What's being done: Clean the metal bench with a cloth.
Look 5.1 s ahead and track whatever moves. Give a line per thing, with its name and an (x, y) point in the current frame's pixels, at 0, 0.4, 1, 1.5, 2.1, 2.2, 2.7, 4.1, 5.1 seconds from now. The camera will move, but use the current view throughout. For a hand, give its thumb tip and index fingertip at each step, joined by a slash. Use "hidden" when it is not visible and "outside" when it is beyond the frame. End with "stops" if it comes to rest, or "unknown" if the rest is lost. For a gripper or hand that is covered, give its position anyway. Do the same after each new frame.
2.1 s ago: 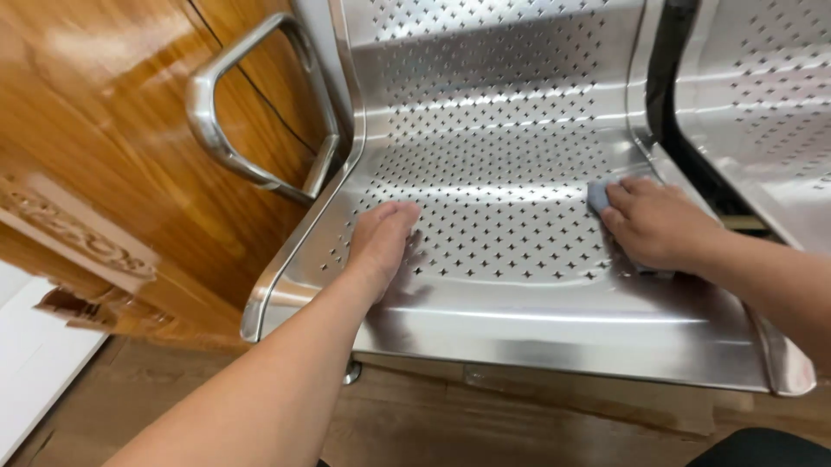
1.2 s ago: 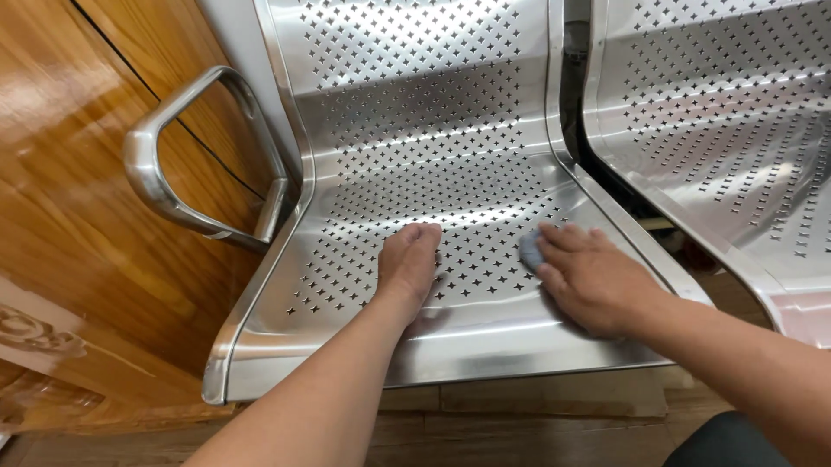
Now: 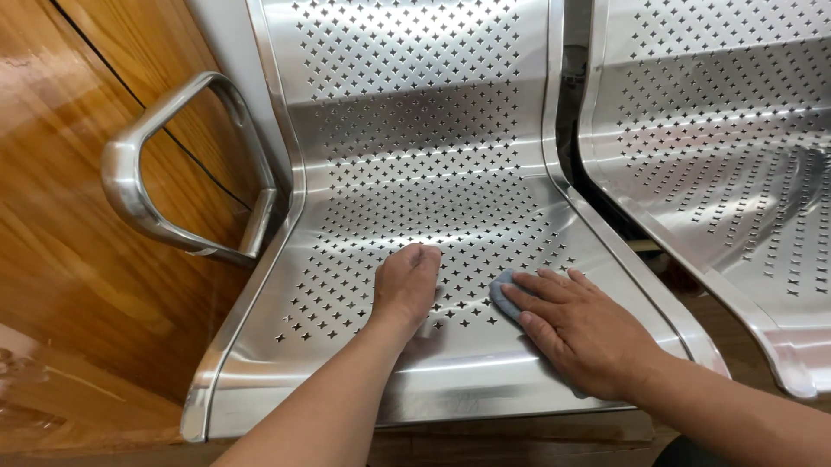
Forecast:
blue-grey cloth: (505, 296) (570, 280) (566, 275) (556, 234) (570, 277) (558, 261) (568, 292) (223, 377) (230, 436)
left hand: (435, 249)/(435, 263) (429, 247)/(433, 263) (436, 263)/(435, 269) (462, 237)/(456, 246) (463, 233)/(458, 243) (463, 229)/(459, 245) (434, 229)/(437, 246) (176, 315)/(183, 296) (144, 339)/(162, 329)
right hand: (527, 319)/(506, 283) (592, 305)/(578, 268) (588, 294)/(572, 264) (572, 242)/(566, 215) (579, 302)/(583, 261) (571, 272)/(571, 246) (586, 327)/(580, 273) (278, 400)/(222, 378) (292, 457)/(216, 430)

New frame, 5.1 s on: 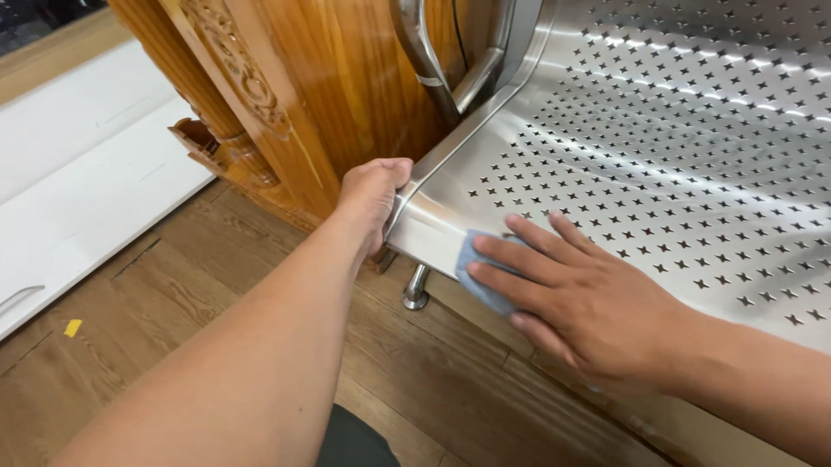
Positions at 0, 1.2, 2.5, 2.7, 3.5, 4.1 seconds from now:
blue-grey cloth: (478, 270) (552, 171) (509, 213) (527, 172) (588, 213) (616, 198)
left hand: (405, 164)/(415, 164) (391, 145)/(408, 182) (391, 145)/(405, 183) (391, 147)/(400, 183) (393, 152)/(398, 182) (386, 153)/(397, 181)
right hand: (518, 318)/(470, 258) (534, 151)/(522, 131) (504, 202)/(480, 169) (527, 179)/(508, 150) (601, 213)/(571, 179) (626, 194)/(604, 160)

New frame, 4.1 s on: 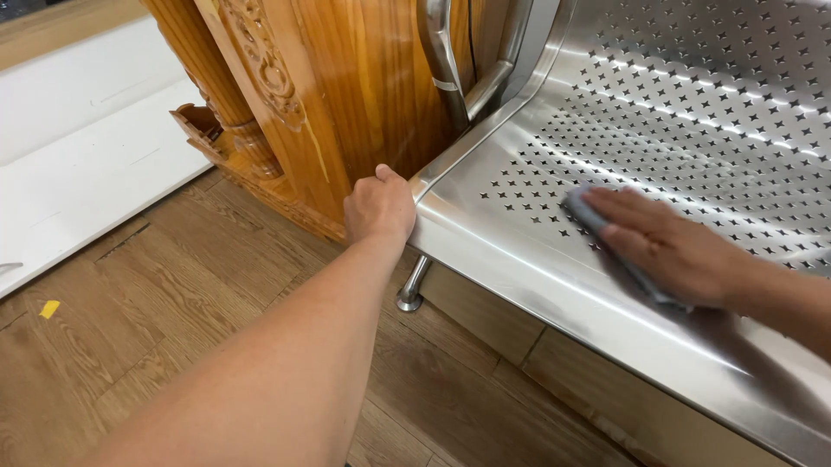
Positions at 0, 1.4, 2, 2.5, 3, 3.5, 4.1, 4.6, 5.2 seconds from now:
blue-grey cloth: (600, 233) (411, 261) (825, 342) outside (779, 242) (770, 204) (639, 203) (663, 256) (599, 186)
left hand: (380, 166)/(388, 195) (344, 163)/(394, 178) (536, 217)/(520, 176) (696, 274)/(677, 233) (717, 241)/(700, 210) (720, 236)/(710, 209) (630, 185)/(605, 188) (554, 193)/(532, 165) (483, 174)/(466, 165)
right hand: (610, 231)/(591, 196) (438, 290)/(395, 264) outside/(826, 318) outside (792, 245)/(801, 231) (759, 217)/(788, 195) (650, 225)/(643, 192) (691, 272)/(669, 229) (601, 191)/(610, 174)

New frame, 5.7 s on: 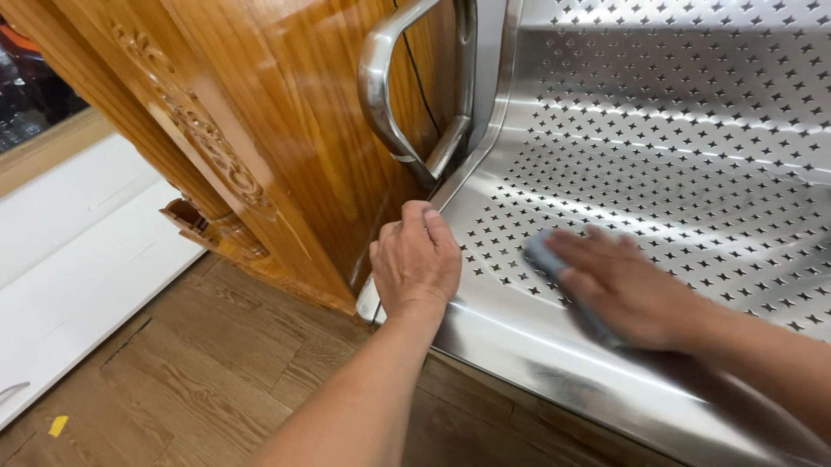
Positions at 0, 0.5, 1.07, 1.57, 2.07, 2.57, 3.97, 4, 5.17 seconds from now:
blue-grey cloth: (556, 270) (567, 219) (746, 208) (490, 309) (498, 310) (505, 311) (474, 205) (462, 211) (484, 205)
left hand: (432, 211)/(431, 216) (433, 208)/(433, 216) (435, 205)/(434, 212) (441, 206)/(440, 211) (437, 204)/(436, 212) (436, 203)/(435, 212) (410, 212)/(408, 205) stops
right hand: (568, 274)/(548, 236) (568, 225)/(575, 205) (728, 202)/(736, 209) (476, 252)/(470, 214) unknown

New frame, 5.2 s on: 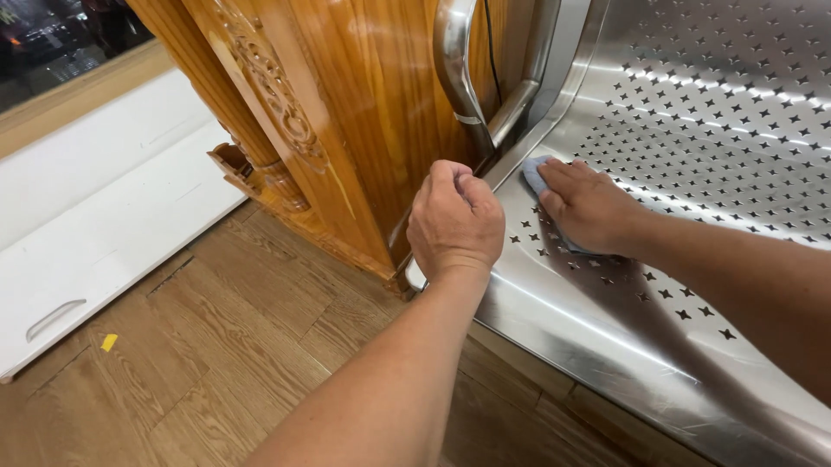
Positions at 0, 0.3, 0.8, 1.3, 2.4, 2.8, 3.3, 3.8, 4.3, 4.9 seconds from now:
blue-grey cloth: (540, 183) (538, 288) (561, 203) outside (686, 211) (602, 229) (723, 214) (654, 227) (592, 284) (588, 228)
left hand: (467, 178)/(465, 175) (465, 176)/(463, 174) (467, 174)/(463, 171) (496, 206)/(462, 190) (563, 242)/(566, 216) (560, 231)/(555, 211) (552, 227)/(552, 211) (555, 219)/(550, 197) (557, 211)/(551, 194) (552, 210)/(545, 198)
right hand: (544, 198)/(538, 168) (512, 244)/(494, 212) (575, 220)/(572, 196) outside (697, 222)/(702, 194) (614, 248)/(610, 207) (713, 222)/(711, 198) (661, 228)/(646, 197) (598, 257)/(579, 216) (609, 248)/(604, 210)

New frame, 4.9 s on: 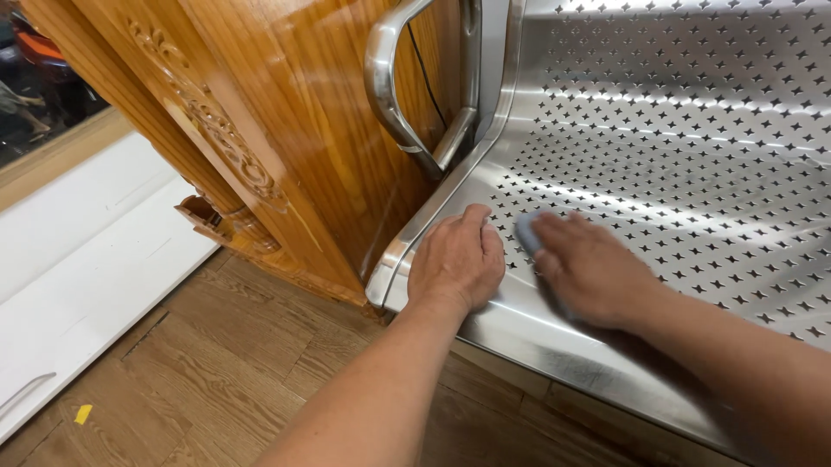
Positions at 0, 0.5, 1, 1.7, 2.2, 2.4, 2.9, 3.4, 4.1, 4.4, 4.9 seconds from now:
blue-grey cloth: (530, 236) (690, 197) (523, 286) (621, 260) (701, 258) (615, 234) (715, 240) outside outside (589, 219) (668, 283)
left hand: (487, 227)/(483, 215) (482, 225)/(481, 212) (487, 230)/(485, 218) (534, 247)/(538, 232) (730, 278)/(674, 238) (625, 237)/(595, 210) (723, 249)/(688, 213) outside outside/(808, 236) (595, 224)/(571, 192) (675, 304)/(638, 257)
right hand: (549, 252)/(543, 217) (682, 188)/(685, 193) (527, 281)/(504, 240) (637, 255)/(632, 225) (822, 267)/(824, 240) outside outside/(827, 273) outside/(810, 285) outside/(799, 257) outside/(818, 262) outside/(823, 276)

